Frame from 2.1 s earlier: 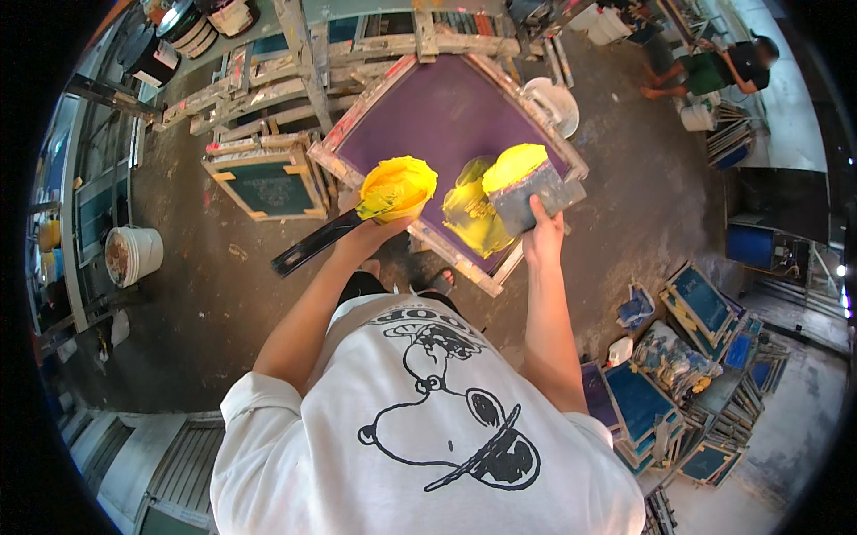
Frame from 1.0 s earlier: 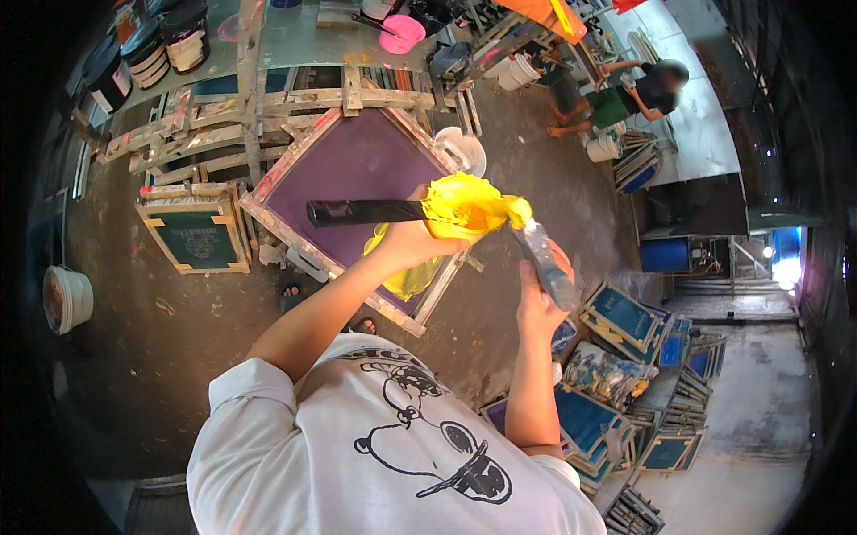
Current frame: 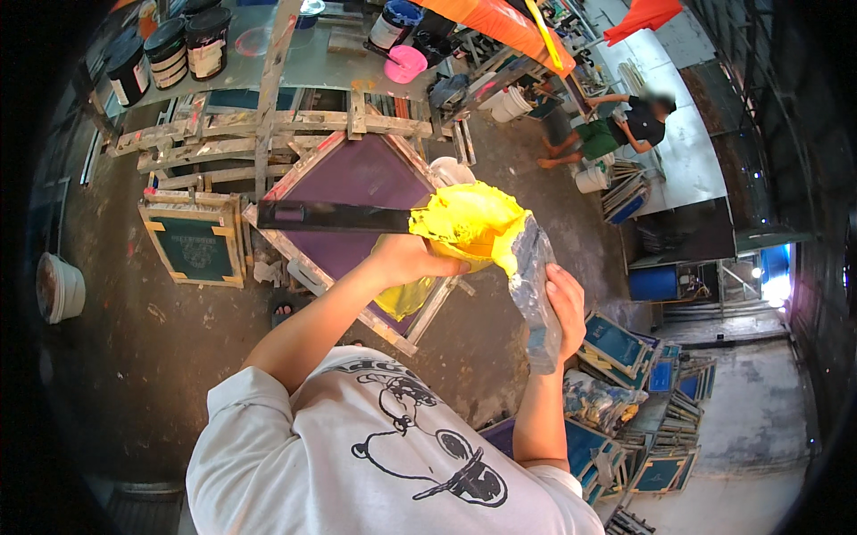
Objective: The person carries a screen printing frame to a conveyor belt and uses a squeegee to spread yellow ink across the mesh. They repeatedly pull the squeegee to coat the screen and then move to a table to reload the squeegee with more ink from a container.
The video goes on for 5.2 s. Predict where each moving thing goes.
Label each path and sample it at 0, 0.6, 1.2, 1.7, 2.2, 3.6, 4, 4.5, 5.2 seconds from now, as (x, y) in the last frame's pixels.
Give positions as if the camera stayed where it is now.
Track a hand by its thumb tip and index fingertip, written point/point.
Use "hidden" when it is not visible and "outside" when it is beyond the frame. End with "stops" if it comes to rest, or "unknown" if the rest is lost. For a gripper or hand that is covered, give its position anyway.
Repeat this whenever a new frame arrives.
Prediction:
bowl of yellow ink with black spatula: (471, 225) (462, 219) (449, 214) (457, 212) (470, 217) (485, 220) (482, 224) (496, 238) (477, 232)
gray squeegee with yellow-inked blade: (533, 286) (612, 254) (587, 266) (565, 256) (562, 277) (559, 282) (557, 289) (549, 275) (582, 259)
left hand: (461, 268)/(468, 223) (448, 257)/(458, 204) (444, 250)/(442, 207) (453, 256)/(437, 191) (467, 255)/(444, 186) (500, 259)/(482, 196) (491, 251)/(474, 205) (506, 273)/(485, 215) (481, 268)/(457, 205)
right hand: (530, 299)/(547, 283) (614, 282)/(610, 260) (572, 287)/(587, 257) (573, 285)/(583, 258) (548, 296)/(567, 278) (537, 289)/(558, 277) (538, 297)/(562, 287) (535, 281)/(551, 268) (594, 286)/(595, 261)

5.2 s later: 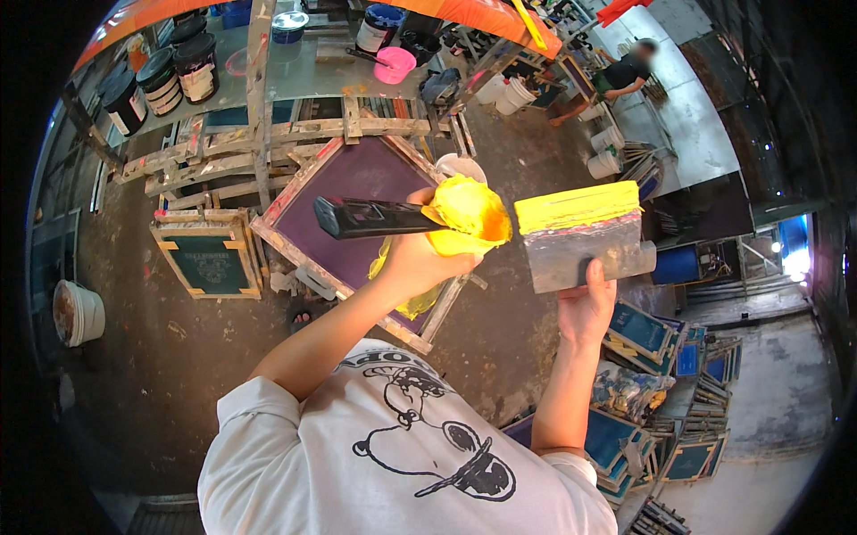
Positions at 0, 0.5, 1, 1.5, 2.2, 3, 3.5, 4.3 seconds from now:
bowl of yellow ink with black spatula: (467, 217) (463, 198) (458, 196) (461, 200) (463, 193) (454, 204) (345, 211) (298, 224)
gray squeegee with yellow-inked blade: (584, 237) (546, 281) (564, 244) (578, 244) (562, 241) (555, 243) (462, 283) (420, 294)
left hand: (474, 254)/(445, 190) (473, 232)/(426, 176) (470, 235)/(424, 174) (471, 238)/(434, 180) (468, 231)/(427, 171) (461, 242)/(441, 193) (354, 242)/(338, 207) (305, 253)/(288, 219)
right hand: (599, 264)/(599, 238) (524, 280)/(550, 264) (555, 263)/(566, 252) (581, 272)/(596, 244) (550, 266)/(566, 249) (550, 273)/(551, 249) (464, 287)/(475, 287) (427, 284)/(440, 290)

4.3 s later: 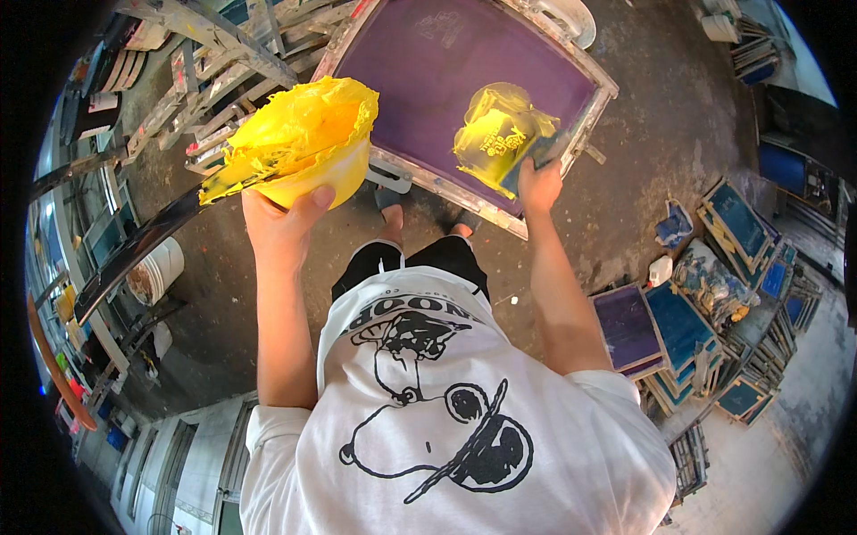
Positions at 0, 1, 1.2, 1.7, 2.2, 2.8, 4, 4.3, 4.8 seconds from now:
bowl of yellow ink with black spatula: (307, 142) (295, 169) (302, 158) (307, 154) (276, 160) (350, 150) (400, 133) (403, 123) (370, 73)
gray squeegee with yellow-inked blade: (520, 167) (502, 136) (503, 159) (527, 150) (526, 178) (647, 121) (727, 282) (679, 247) (708, 214)
left hand: (325, 187)/(293, 136) (318, 212)/(279, 160) (321, 205)/(283, 153) (323, 197)/(292, 147) (294, 199)/(268, 156) (309, 232)/(344, 105) (442, 231)/(310, 91) (451, 217)/(289, 93) (427, 162)/(275, 71)
right hand: (529, 156)/(545, 163) (519, 157)/(518, 142) (517, 171)/(522, 159) (529, 170)/(543, 164) (525, 171)/(539, 181) (654, 189)/(674, 116) (675, 362)/(745, 310) (630, 320)/(688, 288) (706, 284)/(738, 228)

